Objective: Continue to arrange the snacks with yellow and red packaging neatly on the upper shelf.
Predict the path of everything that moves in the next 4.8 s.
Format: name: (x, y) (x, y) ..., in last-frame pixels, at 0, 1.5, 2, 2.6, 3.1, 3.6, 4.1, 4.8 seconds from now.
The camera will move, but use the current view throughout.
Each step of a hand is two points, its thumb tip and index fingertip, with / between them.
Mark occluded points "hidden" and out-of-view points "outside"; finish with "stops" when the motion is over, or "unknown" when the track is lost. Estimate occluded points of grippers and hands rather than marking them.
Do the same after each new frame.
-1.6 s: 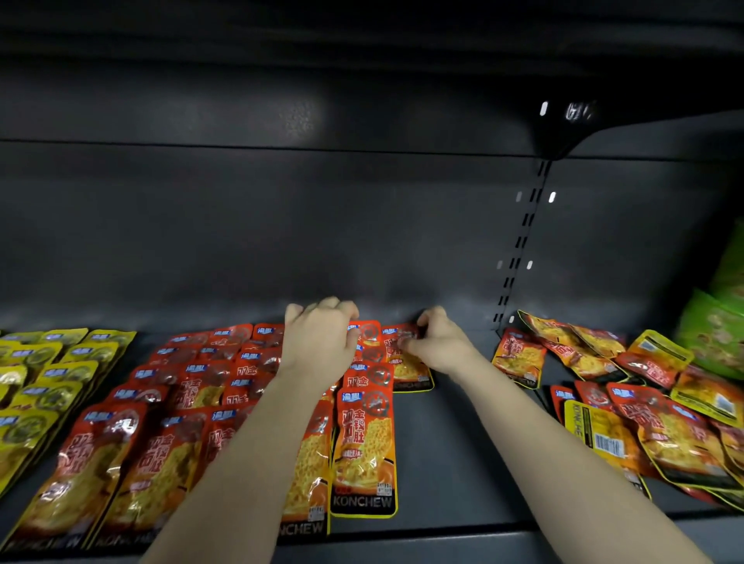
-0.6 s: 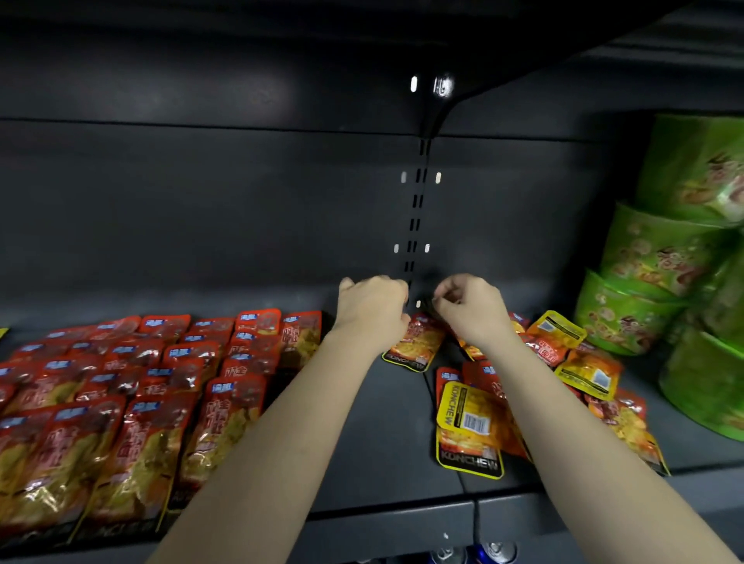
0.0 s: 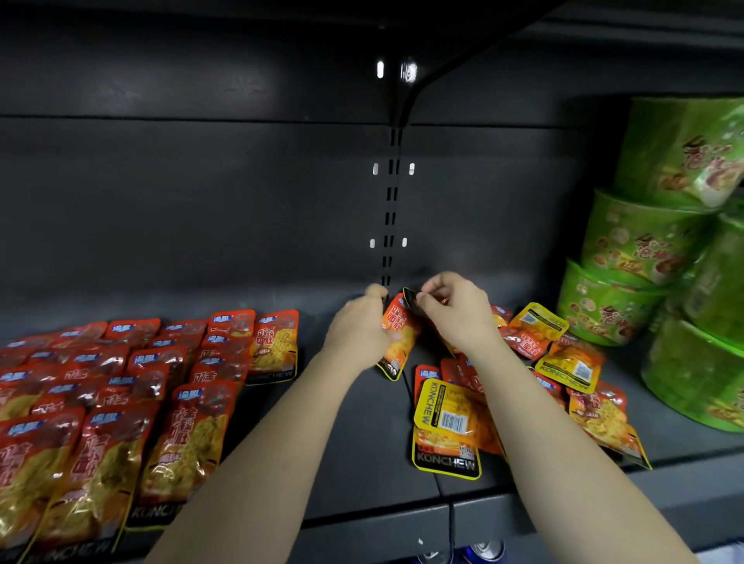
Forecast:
red and yellow snack packet: (398, 335) (420, 277) (405, 266) (318, 318) (279, 366) (279, 370) (281, 390) hidden
red and yellow snack packet: (439, 428) (418, 388) (349, 332) (222, 274) (183, 288) (187, 285) (224, 330) (260, 391)
left hand: (399, 333)/(383, 292) (410, 347)/(406, 342) (371, 298)/(364, 291) (235, 274)/(240, 231) (195, 293)/(211, 249) (204, 289)/(214, 248) (258, 302)/(257, 265) (277, 366)/(281, 324)
right hand: (421, 291)/(424, 291) (412, 275)/(424, 266) (396, 268)/(406, 257) (305, 320)/(319, 295) (276, 350)/(292, 344) (274, 358)/(301, 338) (316, 316)/(329, 318) (332, 324)/(336, 309)

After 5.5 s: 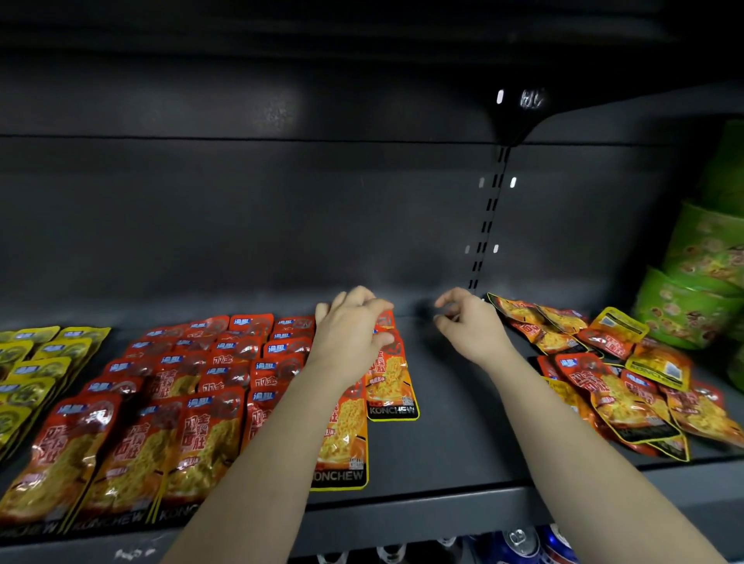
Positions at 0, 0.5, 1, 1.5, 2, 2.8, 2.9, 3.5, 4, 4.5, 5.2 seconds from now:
red and yellow snack packet: (616, 397) (616, 397) (616, 397) (620, 398) (604, 344) (617, 344) (619, 340) (571, 328) (507, 334) (442, 369) (398, 397)
red and yellow snack packet: hidden hidden hidden hidden (562, 372) (575, 369) (567, 356) (519, 334) (435, 324) (370, 301) (345, 312)
left hand: (392, 330)/(394, 295) (440, 331)/(444, 305) (543, 348)/(543, 323) (533, 330)/(548, 317) (539, 336)/(540, 327) (582, 367)/(557, 351) (575, 352)/(555, 338) (524, 324)/(515, 309) (458, 330)/(422, 277) (382, 296)/(369, 262) (355, 310)/(341, 272)
right hand: (437, 318)/(436, 308) (469, 315)/(468, 310) (561, 341)/(564, 329) (579, 388)/(584, 339) (597, 318)/(595, 320) (610, 307)/(617, 306) (595, 315)/(613, 303) (548, 323)/(565, 287) (485, 328)/(499, 294) (423, 359)/(436, 325) (381, 381)/(399, 356)

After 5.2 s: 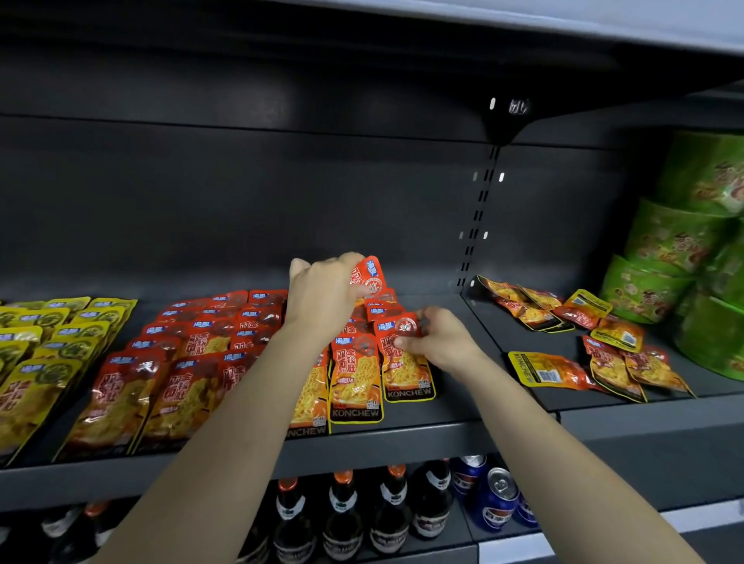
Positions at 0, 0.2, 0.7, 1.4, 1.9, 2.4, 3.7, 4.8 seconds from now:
red and yellow snack packet: (363, 280) (365, 281) (378, 297) (410, 362) (406, 377) stops
red and yellow snack packet: (500, 291) (500, 291) (500, 291) (500, 291) (500, 291) (500, 291) (509, 292) (554, 275)
left hand: (372, 279)/(358, 248) (374, 278)/(361, 247) (394, 278)/(387, 238) (424, 334)/(411, 309) (419, 363)/(401, 330) (428, 319)/(421, 303) (518, 286)/(509, 288) (554, 263)/(558, 259)
right hand: (390, 343)/(404, 323) (392, 345)/(418, 324) (416, 319)/(426, 310) (429, 324)/(431, 317) (428, 324)/(433, 319) (451, 321)/(456, 314) (561, 290)/(564, 286) (557, 281)/(554, 267)

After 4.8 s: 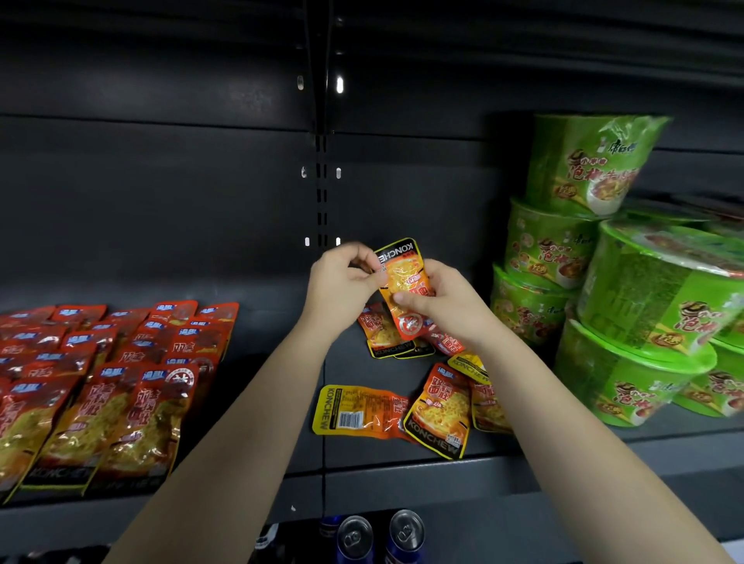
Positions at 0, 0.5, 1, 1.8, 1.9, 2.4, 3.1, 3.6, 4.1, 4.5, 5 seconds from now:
red and yellow snack packet: (406, 288) (423, 299) (420, 301) (351, 295) (337, 296) (273, 302) (256, 329) (257, 330) (246, 330) (262, 307) (267, 315)
red and yellow snack packet: (381, 330) (388, 334) (379, 323) (289, 275) (273, 269) (200, 261) (191, 276) (192, 272) (187, 278) stops
left hand: (385, 276)/(380, 271) (397, 336)/(365, 310) (386, 335)/(367, 298) (286, 283)/(284, 225) (262, 277)/(266, 233) (181, 270)/(188, 241) (185, 281)/(183, 251) (185, 277)/(185, 250) (179, 280)/(177, 254) (184, 285)/(180, 253) (185, 284)/(180, 251)
right hand: (392, 298)/(397, 280) (417, 295)/(429, 293) (414, 298)/(424, 295) (350, 287)/(365, 290) (336, 286)/(350, 292) (266, 291)/(282, 287) (254, 317)/(275, 314) (266, 309)/(290, 302) (231, 341)/(265, 339) (267, 323)/(279, 302) (268, 294)/(284, 277)

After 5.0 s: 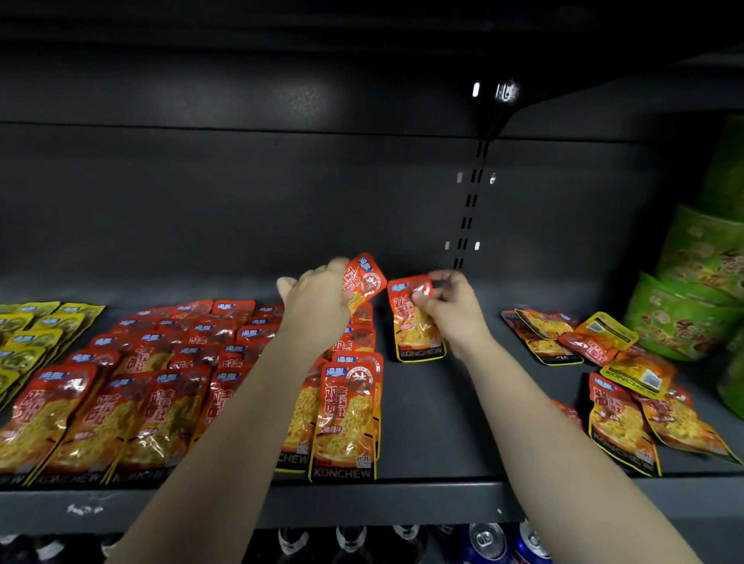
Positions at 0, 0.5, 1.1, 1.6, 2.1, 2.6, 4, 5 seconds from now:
red and yellow snack packet: (415, 317) (396, 330) (396, 330) hidden hidden hidden hidden hidden
red and yellow snack packet: (360, 284) (359, 283) (369, 284) (410, 333) (403, 342) (401, 346) stops
red and yellow snack packet: (545, 323) (545, 323) (545, 323) (545, 323) (545, 323) (545, 323) (545, 323) (568, 306)
left hand: (351, 286)/(343, 254) (350, 287)/(342, 256) (367, 271)/(356, 245) (419, 323)/(409, 281) (410, 329)/(397, 289) (404, 336)/(394, 295) (525, 327)/(554, 304) (584, 322)/(588, 321)
right hand: (414, 297)/(427, 281) (396, 326)/(393, 309) (406, 310)/(410, 301) (450, 306)/(449, 302) (451, 311)/(451, 304) (450, 315)/(450, 307) (608, 325)/(607, 319) (586, 293)/(581, 299)

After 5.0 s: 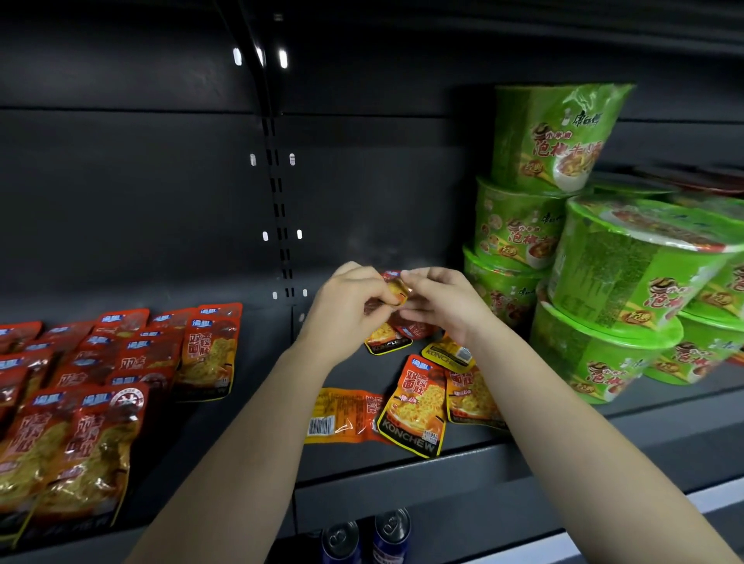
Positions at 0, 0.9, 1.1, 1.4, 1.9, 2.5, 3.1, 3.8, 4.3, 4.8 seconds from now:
red and yellow snack packet: (396, 288) (424, 292) (421, 295) (420, 299) (401, 289) (276, 329) (211, 380) (205, 386) hidden hidden
red and yellow snack packet: (384, 336) (380, 323) (380, 324) (375, 322) (338, 305) (202, 284) (146, 302) (154, 313) (180, 381) (189, 404)
left hand: (392, 305)/(396, 303) (400, 336)/(378, 303) (400, 341)/(378, 306) (388, 351)/(386, 297) (338, 303)/(350, 290) (191, 279)/(192, 245) (138, 301)/(134, 267) (154, 303)/(140, 251) (188, 375)/(186, 315) (195, 399)/(193, 332)
right hand: (401, 274)/(400, 280) (420, 292)/(430, 271) (417, 295)/(425, 272) (414, 301)/(421, 278) (394, 275)/(403, 266) (267, 308)/(272, 308) (206, 361)/(213, 340) (226, 336)/(235, 323) (256, 345)/(258, 335) (260, 354)/(260, 345)

